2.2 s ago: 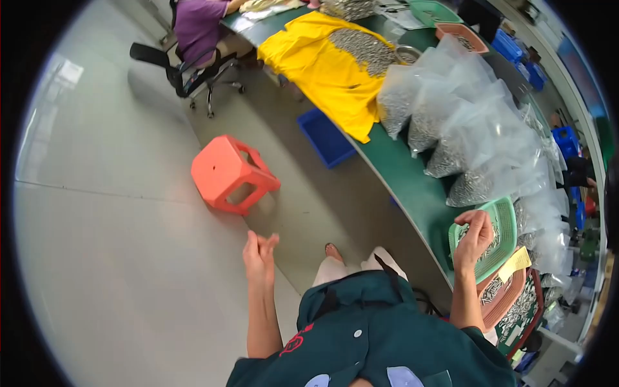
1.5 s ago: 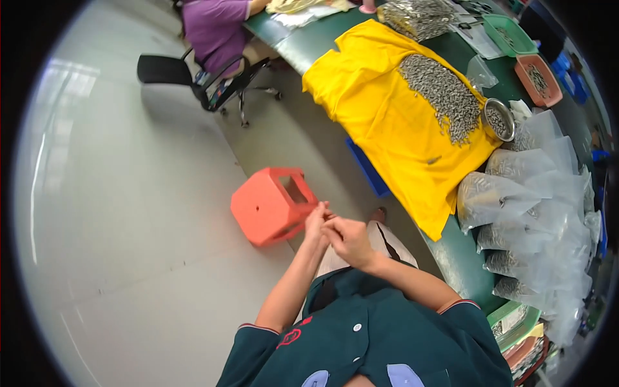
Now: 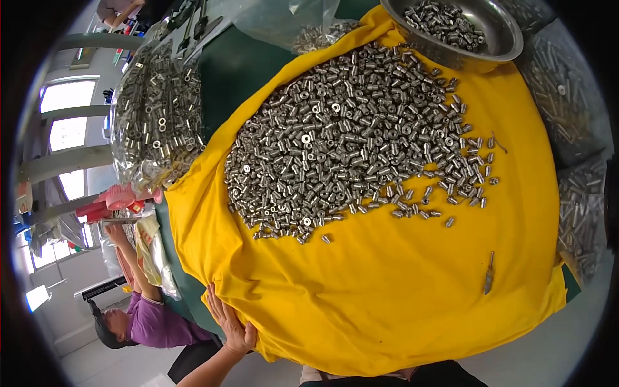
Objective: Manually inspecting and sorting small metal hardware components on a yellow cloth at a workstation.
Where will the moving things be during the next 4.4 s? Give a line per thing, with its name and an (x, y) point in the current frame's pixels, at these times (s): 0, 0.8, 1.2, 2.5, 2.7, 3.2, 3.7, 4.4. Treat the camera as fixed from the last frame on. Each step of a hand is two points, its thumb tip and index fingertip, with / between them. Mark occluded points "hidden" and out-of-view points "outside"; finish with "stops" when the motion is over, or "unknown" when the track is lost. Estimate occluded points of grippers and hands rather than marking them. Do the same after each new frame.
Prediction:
small gray-handled pin gauge: (489, 276) (489, 276) (489, 276) (457, 285) (379, 250) (354, 255) (340, 348) (337, 335)
small cylindrical metal part: hidden hidden hidden hidden hidden (302, 237) (325, 288) (324, 284)
left hand: (248, 320)/(218, 291) (256, 314)/(224, 289) (217, 337)/(196, 326) (298, 220)/(296, 215) (301, 226)/(299, 225) (299, 241)/(295, 238) (309, 290)/(316, 281) (309, 285)/(313, 278)
right hand: (346, 279)/(348, 276) (374, 271)/(376, 266) outside (457, 283)/(458, 272) (385, 243)/(384, 230) (362, 247)/(357, 232) (354, 330)/(351, 338) (348, 318)/(339, 324)

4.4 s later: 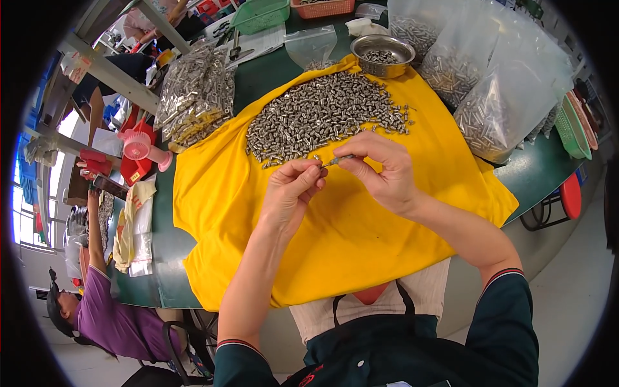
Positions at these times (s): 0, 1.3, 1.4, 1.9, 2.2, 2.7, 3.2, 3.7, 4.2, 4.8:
small gray-handled pin gauge: (338, 160) hidden hidden (346, 141) (346, 138) (344, 148) (340, 154) (340, 160) stops
small cylindrical metal part: (320, 168) (321, 167) (321, 167) (311, 159) hidden hidden hidden hidden hidden hidden
small cylindrical metal part: (317, 157) (317, 157) (317, 157) (317, 157) (317, 157) (317, 159) (317, 166) (322, 169) (319, 169) (317, 167)
left hand: (311, 169)/(313, 164) (310, 167)/(316, 164) (310, 167)/(315, 163) (304, 162)/(307, 161) (290, 159)/(294, 157) (316, 165)/(309, 165) (306, 164)/(308, 162) (309, 167)/(312, 168) (306, 168)/(307, 170) (303, 165)/(306, 168)

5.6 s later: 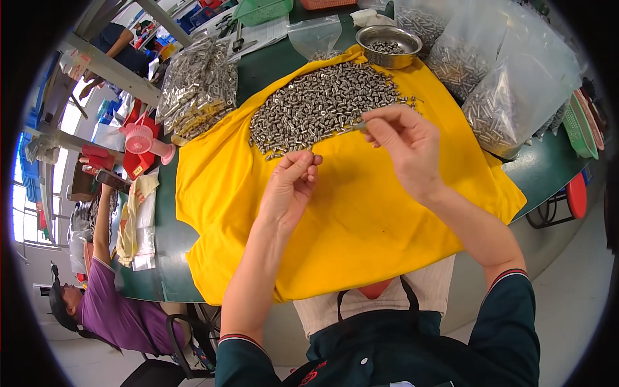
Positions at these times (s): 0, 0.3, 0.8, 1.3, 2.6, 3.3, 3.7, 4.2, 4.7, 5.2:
small gray-handled pin gauge: (359, 126) (347, 149) (344, 152) (343, 152) (345, 143) (344, 149) stops
small cylindrical metal part: (314, 157) (326, 158) (324, 159) (326, 161) hidden hidden hidden hidden hidden hidden
left hand: (304, 155)/(305, 156) (315, 154)/(324, 156) (312, 156)/(321, 157) (316, 158)/(321, 160) (305, 155)/(308, 157) (314, 159)/(316, 157) (314, 161)/(316, 159) (315, 155)/(322, 150) (313, 157)/(319, 155) (313, 156)/(319, 154)
right hand: (368, 126)/(364, 121) (355, 148)/(353, 142) (350, 155)/(349, 149) (350, 153)/(346, 149) (355, 142)/(351, 138) (351, 150)/(347, 146) (350, 149)/(347, 147) (354, 145)/(350, 141) (351, 152)/(348, 147) (350, 154)/(346, 148)

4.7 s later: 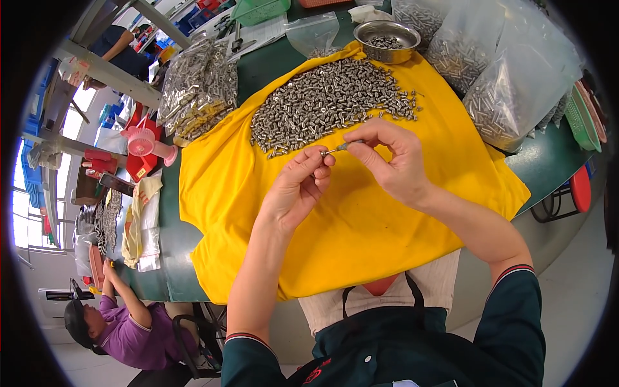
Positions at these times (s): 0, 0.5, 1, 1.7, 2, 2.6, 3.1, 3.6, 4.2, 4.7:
small gray-handled pin gauge: (343, 146) (343, 147) (347, 129) (347, 136) (343, 143) (342, 149) (352, 129) (343, 149) (342, 151) (358, 123)
small cylindrical metal part: hidden hidden hidden (313, 144) (324, 153) (325, 157) (318, 151) (323, 154) (326, 157) hidden
left hand: (313, 154)/(319, 151) (312, 153)/(319, 151) (276, 143)/(282, 147) (308, 147)/(309, 149) (314, 153)/(318, 150) (317, 158)/(319, 156) (309, 149)/(315, 144) (312, 151)/(319, 153) (313, 155)/(318, 158) (285, 144)/(289, 146)
right hand: (350, 148)/(347, 143) (350, 150)/(346, 144) (357, 131)/(352, 127) (355, 136)/(350, 132) (352, 143)/(347, 139) (348, 151)/(346, 145) (360, 127)/(357, 125) (349, 150)/(348, 145) (347, 155)/(346, 148) (365, 124)/(364, 121)

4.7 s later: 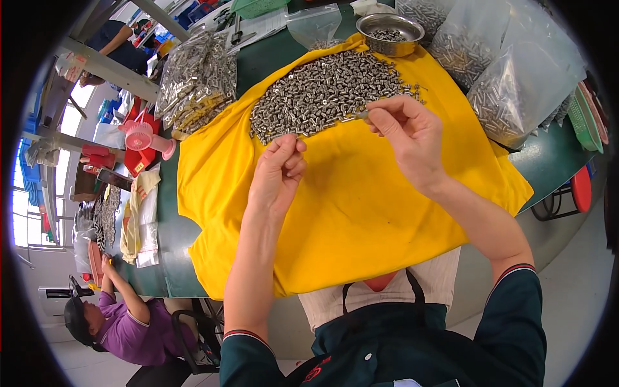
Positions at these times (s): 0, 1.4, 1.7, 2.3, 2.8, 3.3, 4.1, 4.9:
small gray-handled pin gauge: (361, 115) (351, 123) (348, 125) (345, 139) (343, 142) (343, 136) (347, 135) (344, 143)
small cylindrical metal part: hidden hidden (285, 141) (323, 146) stops
left hand: (286, 136)/(290, 138) (276, 139)/(275, 140) (283, 146)/(275, 147) (311, 146)/(321, 143) (313, 145)/(321, 145) (311, 142)/(321, 141) (313, 142)/(319, 141) (314, 146)/(319, 146)
right hand: (368, 116)/(367, 113) (360, 123)/(356, 121) (357, 125)/(354, 123) (352, 141)/(352, 134) (350, 143)/(349, 138) (352, 137)/(350, 133) (354, 136)/(353, 131) (350, 146)/(348, 141)

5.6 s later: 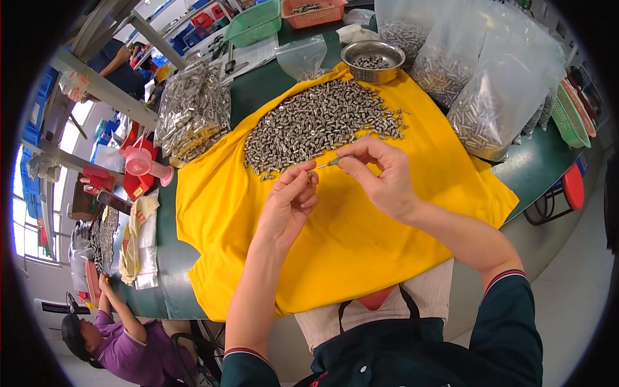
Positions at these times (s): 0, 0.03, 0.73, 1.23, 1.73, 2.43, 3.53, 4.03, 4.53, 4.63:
small gray-handled pin gauge: (334, 162) (334, 162) (329, 173) (330, 168) (328, 170) (340, 157) (333, 161) (330, 167) (327, 176) (328, 175)
small cylindrical metal part: (309, 172) (310, 173) (315, 178) (311, 175) (313, 175) hidden (210, 193) stops
left hand: (300, 172)/(309, 166) (301, 173)/(309, 166) (305, 180)/(307, 178) (300, 174)/(309, 178) (301, 172)/(310, 177) (243, 162)/(246, 165) (261, 184)/(255, 184) (300, 179)/(305, 178) stops
right hand: (342, 164)/(339, 159) (341, 165)/(339, 159) (335, 175)/(334, 168) (337, 170)/(335, 166) (335, 172)/(334, 166) (342, 157)/(344, 156) (339, 160)/(339, 159) (337, 168)/(337, 162) (333, 176)/(333, 171) (332, 176)/(332, 171)

